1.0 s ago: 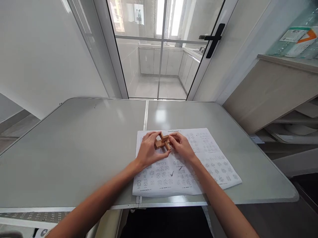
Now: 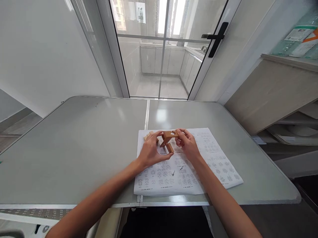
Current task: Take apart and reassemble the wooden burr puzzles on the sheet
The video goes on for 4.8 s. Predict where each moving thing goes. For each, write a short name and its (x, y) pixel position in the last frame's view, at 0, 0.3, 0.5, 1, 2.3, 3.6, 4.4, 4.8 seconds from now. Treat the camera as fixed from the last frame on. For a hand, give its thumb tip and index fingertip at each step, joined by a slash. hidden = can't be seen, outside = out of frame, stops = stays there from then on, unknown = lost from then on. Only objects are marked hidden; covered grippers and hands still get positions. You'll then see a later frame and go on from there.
dark wooden puzzle piece with closed slot: (165, 140) (166, 139) (166, 139) (161, 133) (162, 133) (173, 132) (168, 135) (169, 138)
dark notched wooden puzzle piece: (171, 134) (176, 130) (172, 136) hidden hidden (165, 142) stops
dark notched wooden puzzle piece: (170, 148) (169, 148) (170, 147) (157, 137) hidden (171, 151) (167, 151) (168, 151)
left hand: (172, 154)/(164, 133) (172, 154)/(164, 131) (171, 154)/(163, 131) (163, 141)/(158, 129) (160, 136)/(157, 149) (171, 153)/(162, 161) (168, 149)/(159, 162) (167, 148)/(155, 157)
right hand: (178, 130)/(177, 133) (184, 129)/(184, 131) (177, 133)/(176, 135) (169, 138)/(170, 134) (168, 139)/(169, 144) (175, 135)/(170, 133) (171, 138)/(168, 140) (171, 137)/(171, 141)

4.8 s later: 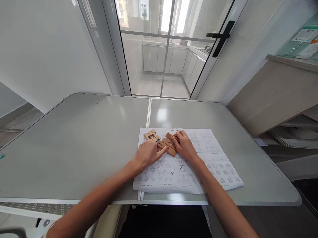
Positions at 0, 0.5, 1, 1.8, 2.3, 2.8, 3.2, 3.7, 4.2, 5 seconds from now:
dark notched wooden puzzle piece: (168, 143) (170, 141) (172, 139) (165, 136) stops
dark notched wooden puzzle piece: (168, 150) (168, 145) (168, 142) (161, 136) stops
left hand: (168, 147)/(156, 155) (170, 155)/(161, 155) (171, 157)/(163, 160) (173, 160)/(165, 162) stops
right hand: (172, 136)/(173, 140) (166, 150)/(166, 135) (169, 139)/(172, 131) (163, 144)/(162, 132) (166, 145)/(165, 133) (178, 138)/(175, 140) (178, 139)/(175, 142) stops

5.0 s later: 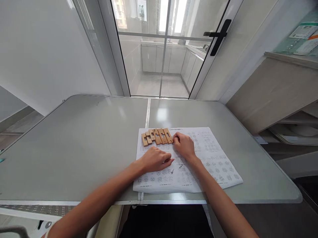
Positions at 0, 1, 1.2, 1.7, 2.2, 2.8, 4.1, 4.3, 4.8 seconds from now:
light wooden burr puzzle: (148, 138) (148, 138) (149, 137) (151, 135) (150, 135) (151, 135) (153, 142) (162, 152) (165, 149)
left hand: (172, 159)/(163, 163) (168, 148)/(161, 154) (162, 140)/(158, 136) (158, 136)/(152, 129) (157, 135)/(151, 129) (158, 135)/(152, 130) (165, 147)/(158, 133) (174, 161)/(169, 142) (174, 158)/(169, 135)
right hand: (177, 139)/(174, 142) (177, 139)/(174, 142) (177, 139)/(174, 142) (177, 139)/(174, 142) (177, 139)/(174, 142) (177, 139)/(174, 142) (170, 137)/(168, 139) (162, 146)/(158, 144) (163, 142)/(161, 142)

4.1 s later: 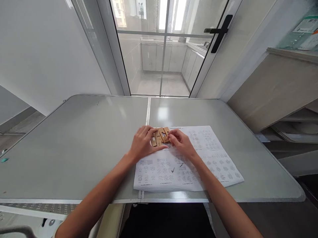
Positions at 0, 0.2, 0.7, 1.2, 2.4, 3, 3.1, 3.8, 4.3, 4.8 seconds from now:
light wooden burr puzzle: (154, 141) (162, 152) (166, 148) (167, 145) (166, 141) (167, 139) (166, 138) (165, 140) (161, 135) (161, 136)
left hand: (166, 146)/(158, 132) (174, 161)/(170, 141) (175, 158)/(169, 135) (173, 151)/(167, 135) (171, 149)/(165, 131) (171, 148)/(164, 130) (171, 148)/(165, 131) (173, 152)/(167, 135) (168, 141)/(159, 128) (168, 141)/(159, 128)
right hand: (170, 137)/(168, 138) (162, 145)/(158, 144) (163, 141)/(161, 141) (166, 137)/(162, 138) (183, 130)/(184, 124) (175, 134)/(172, 132) (171, 136)/(168, 134) (170, 136)/(172, 142) (171, 137)/(173, 141) (167, 155)/(166, 147)

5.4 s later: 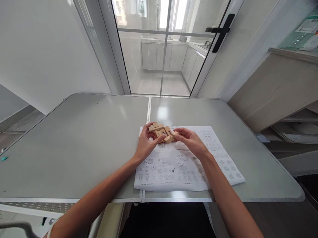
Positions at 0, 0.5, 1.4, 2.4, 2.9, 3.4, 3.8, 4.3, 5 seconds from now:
light wooden burr puzzle: (161, 133) (164, 134) (164, 135) (167, 141) (165, 138) (166, 138) (191, 124) (202, 129) (202, 129)
left hand: (165, 136)/(156, 124) (170, 141)/(162, 128) (171, 144)/(163, 128) (175, 153)/(170, 134) (173, 149)/(165, 131) (173, 148)/(167, 130) (166, 138)/(160, 129) (163, 137)/(160, 134) (164, 154)/(162, 159)
right hand: (175, 136)/(174, 132) (175, 133)/(171, 135) (176, 135)/(167, 133) (170, 140)/(164, 136) (172, 136)/(169, 137) (173, 133)/(170, 142) (191, 124)/(191, 128) (193, 123)/(195, 129) (180, 130)/(182, 132)

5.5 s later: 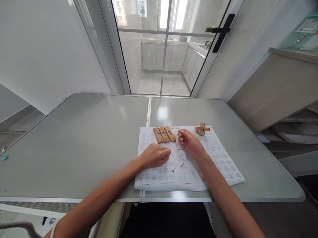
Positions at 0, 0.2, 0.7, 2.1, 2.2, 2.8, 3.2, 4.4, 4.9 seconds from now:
left hand: (164, 153)/(163, 159) (164, 154)/(163, 160) (164, 154)/(162, 159) (164, 154)/(163, 159) (164, 154)/(163, 159) (165, 151)/(164, 156) (165, 142)/(164, 131) (158, 141)/(158, 130) (155, 136)/(149, 134)
right hand: (179, 130)/(181, 133) (179, 130)/(181, 133) (179, 130)/(180, 133) (179, 131)/(180, 133) (179, 130)/(180, 133) (178, 131)/(179, 134) (172, 136)/(173, 135) (174, 136)/(174, 139) (175, 134)/(175, 135)

